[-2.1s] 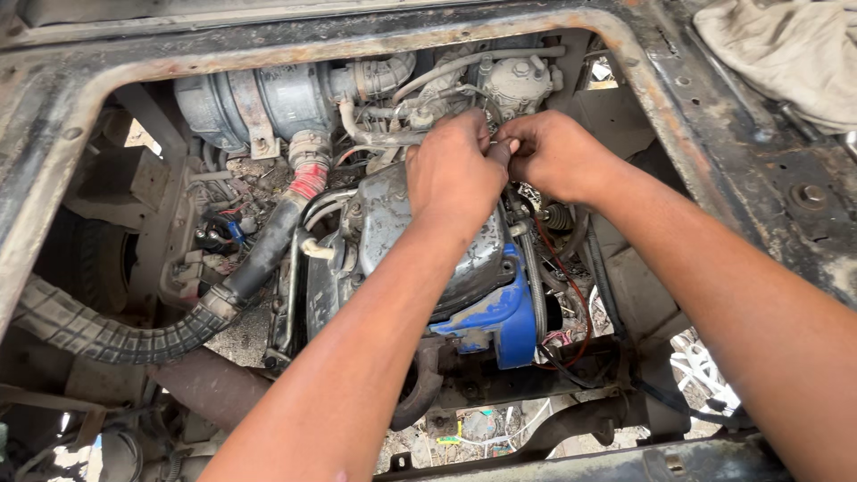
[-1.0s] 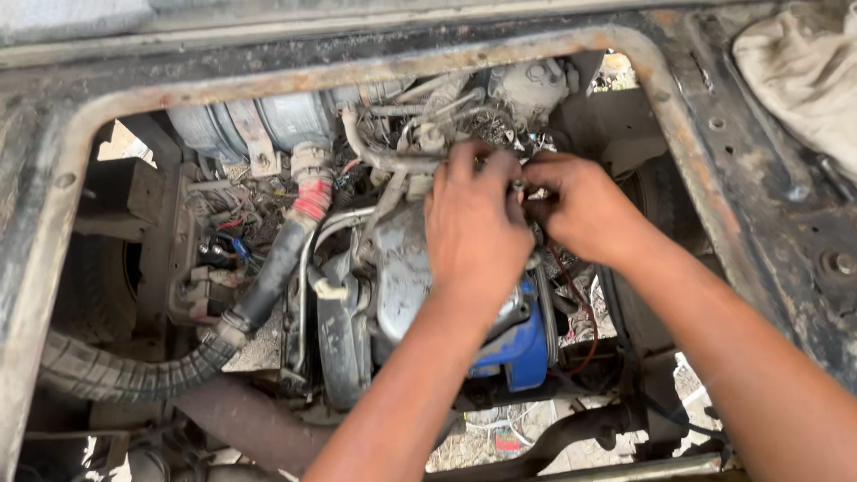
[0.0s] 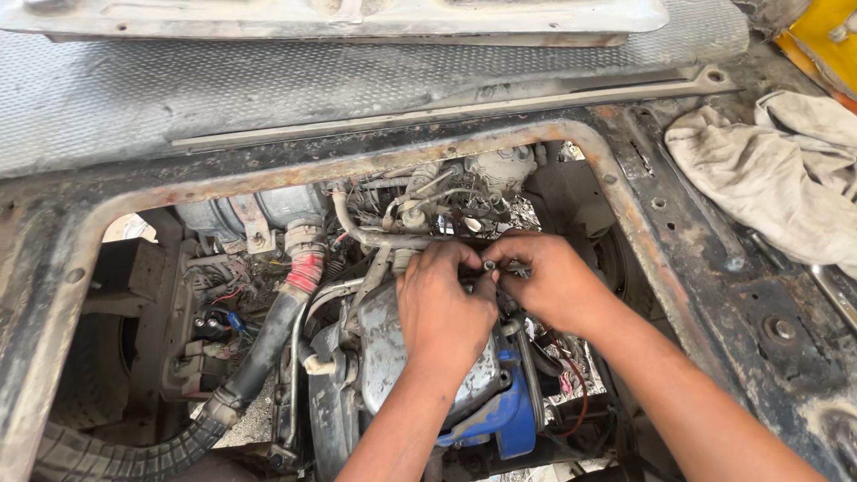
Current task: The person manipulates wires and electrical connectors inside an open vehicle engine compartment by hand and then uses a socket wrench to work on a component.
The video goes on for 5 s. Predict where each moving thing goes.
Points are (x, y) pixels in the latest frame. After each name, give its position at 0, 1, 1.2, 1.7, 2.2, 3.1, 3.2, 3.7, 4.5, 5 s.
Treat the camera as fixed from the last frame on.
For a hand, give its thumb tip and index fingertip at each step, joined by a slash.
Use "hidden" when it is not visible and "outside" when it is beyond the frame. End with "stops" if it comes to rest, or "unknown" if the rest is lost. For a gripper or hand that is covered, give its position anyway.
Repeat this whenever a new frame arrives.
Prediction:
left hand: (490, 278)/(475, 267) (474, 287)/(474, 278) (481, 285)/(470, 280) (480, 281)/(471, 280) (492, 277)/(480, 271) (488, 278)/(478, 271) (482, 279)/(479, 266) (479, 278)/(477, 267) (480, 283)/(473, 269) (473, 282)/(473, 272)
right hand: (505, 282)/(485, 264) (486, 280)/(487, 264) (496, 274)/(477, 263) (491, 275)/(482, 257) (497, 283)/(496, 267) (499, 278)/(482, 248) (487, 280)/(491, 261) (495, 275)/(502, 260) (493, 279)/(480, 246) (489, 280)/(482, 259)

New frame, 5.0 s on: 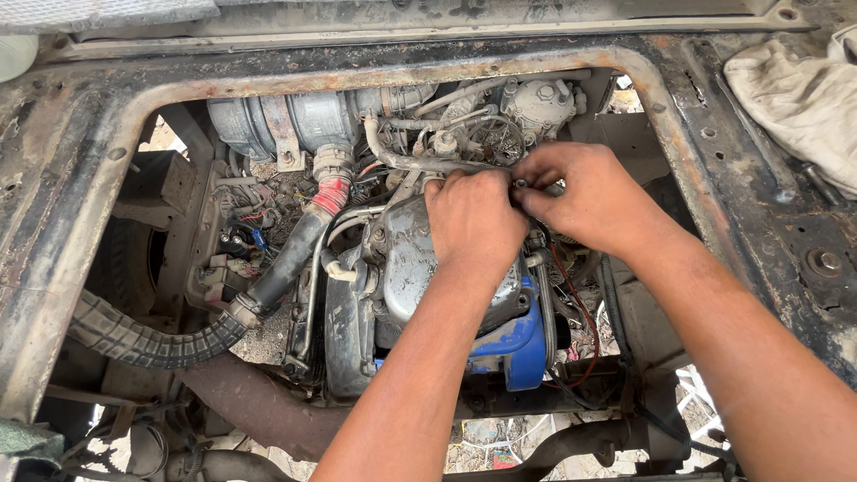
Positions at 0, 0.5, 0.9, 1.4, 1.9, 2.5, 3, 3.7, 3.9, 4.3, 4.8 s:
right hand: (525, 197)/(519, 178) (525, 191)/(535, 170) (528, 193)/(516, 165) (530, 191)/(522, 177) (530, 193)/(522, 172) (533, 187)/(522, 162) (537, 186)/(519, 163) (522, 185)/(534, 178) (525, 188)/(523, 175) (528, 195)/(531, 184) (534, 196)/(530, 179)

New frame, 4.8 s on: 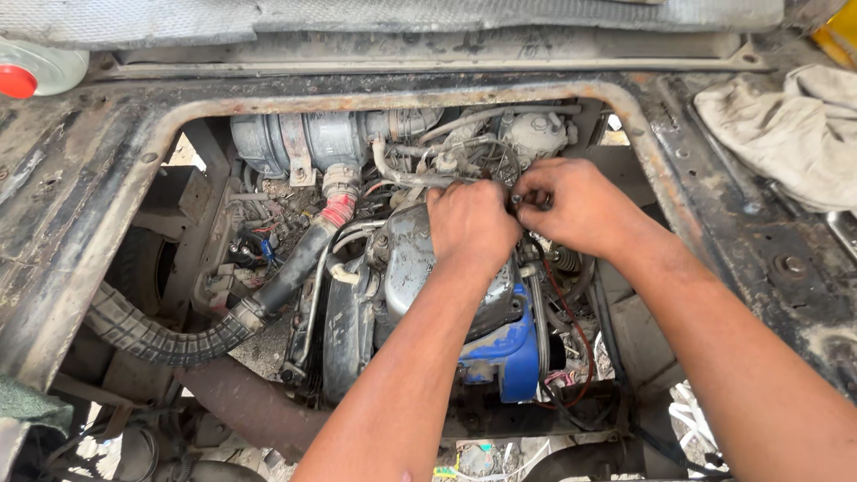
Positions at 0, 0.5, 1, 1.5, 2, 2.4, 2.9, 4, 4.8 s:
small metal socket bit: (516, 201) (525, 205) (528, 205) hidden hidden hidden (532, 183) (517, 186) (527, 178)
left hand: (507, 214)/(500, 213) (525, 228)/(505, 196) (535, 239)/(495, 186) (541, 238)/(500, 179) (536, 236)/(498, 179) (471, 213)/(473, 189) (428, 195)/(409, 190) (433, 199)/(405, 190) (434, 199)/(409, 194)
right hand: (525, 214)/(522, 199) (528, 219)/(532, 209) (534, 209)/(528, 193) (555, 203)/(528, 181) (550, 183)/(535, 166) (551, 196)/(533, 170) (535, 188)/(527, 165) (523, 192)/(512, 166) (534, 191)/(518, 158)

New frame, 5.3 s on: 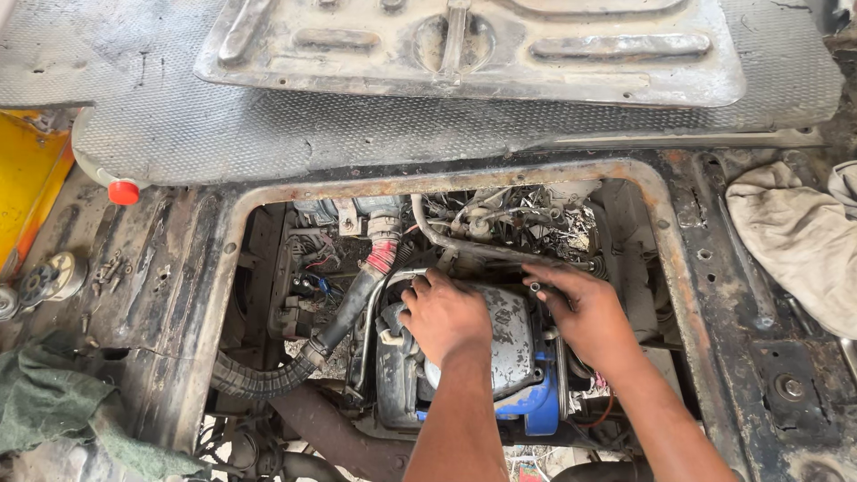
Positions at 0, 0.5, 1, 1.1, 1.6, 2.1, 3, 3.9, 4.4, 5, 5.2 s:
small metal socket bit: (536, 288) (533, 285) (526, 288) (533, 285) (528, 284) (563, 277) (559, 269) (816, 292) (701, 329) (580, 367) (576, 368)
right hand: (541, 298)/(526, 266) (534, 290)/(525, 265) (527, 297)/(515, 276) (531, 294)/(526, 259) (526, 291)/(515, 253) (572, 287)/(559, 267) (577, 281)/(554, 257) (825, 293)/(838, 276) (780, 388)/(763, 329) (580, 375)/(582, 352) (572, 376)/(578, 362)

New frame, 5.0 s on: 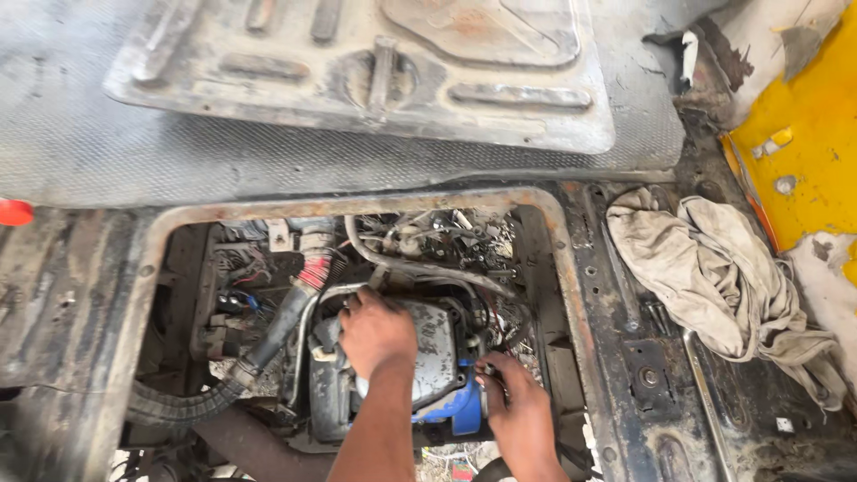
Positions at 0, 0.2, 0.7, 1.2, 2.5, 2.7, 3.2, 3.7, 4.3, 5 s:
small metal socket bit: (487, 371) (484, 372) (411, 318) (327, 313) stops
left hand: (388, 303)/(363, 295) (390, 307)/(364, 291) (314, 322)/(322, 316) (333, 323)/(338, 314) (336, 318)/(344, 307) (341, 320)/(347, 308) (343, 319)/(343, 310) (349, 318)/(348, 312) (350, 320)/(350, 312) (349, 323)/(343, 316)
right hand: (488, 378)/(489, 357) (481, 379)/(485, 367) (410, 326)/(424, 311) (329, 316)/(333, 304) (338, 326)/(316, 314) (326, 328)/(319, 313) (330, 320)/(327, 310) (323, 325)/(317, 308) (325, 330)/(308, 314) (318, 327)/(316, 310)

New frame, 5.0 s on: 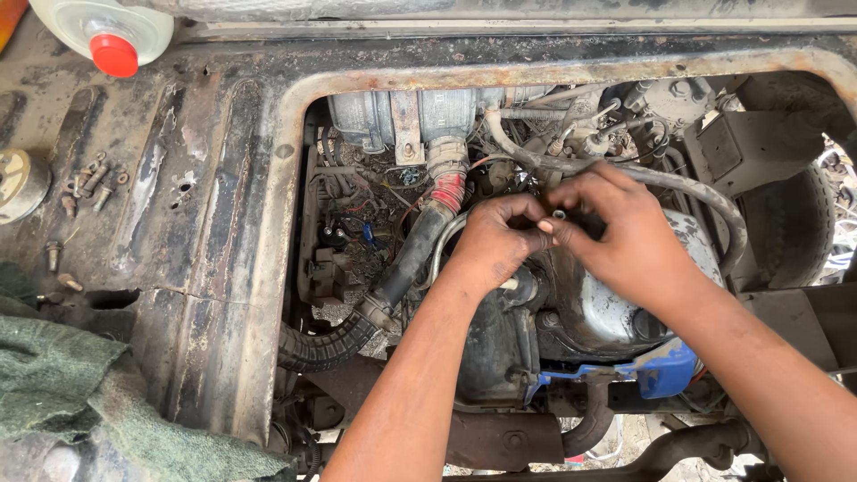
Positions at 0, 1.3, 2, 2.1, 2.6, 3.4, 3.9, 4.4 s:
right hand: (555, 229)/(553, 203) (573, 230)/(552, 203) (570, 221)/(557, 196) (565, 219)/(561, 201) (558, 229)/(553, 206) (569, 220)/(554, 191) (558, 225)/(556, 207) (560, 230)/(558, 204)

